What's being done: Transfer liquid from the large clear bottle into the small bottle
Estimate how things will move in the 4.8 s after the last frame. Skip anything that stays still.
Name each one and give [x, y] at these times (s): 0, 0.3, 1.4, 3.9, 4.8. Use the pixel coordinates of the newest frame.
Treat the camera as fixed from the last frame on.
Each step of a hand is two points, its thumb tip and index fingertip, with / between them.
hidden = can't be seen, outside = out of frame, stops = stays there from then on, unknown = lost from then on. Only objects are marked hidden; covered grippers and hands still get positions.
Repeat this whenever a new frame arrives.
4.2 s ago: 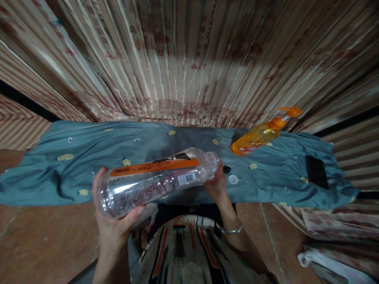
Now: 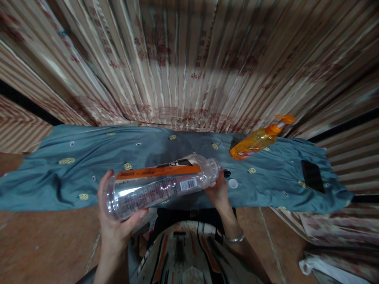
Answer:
left hand: [147, 204]/[109, 172] [146, 204]/[109, 173] [150, 207]/[107, 170] [148, 203]/[116, 168] [149, 202]/[117, 167]

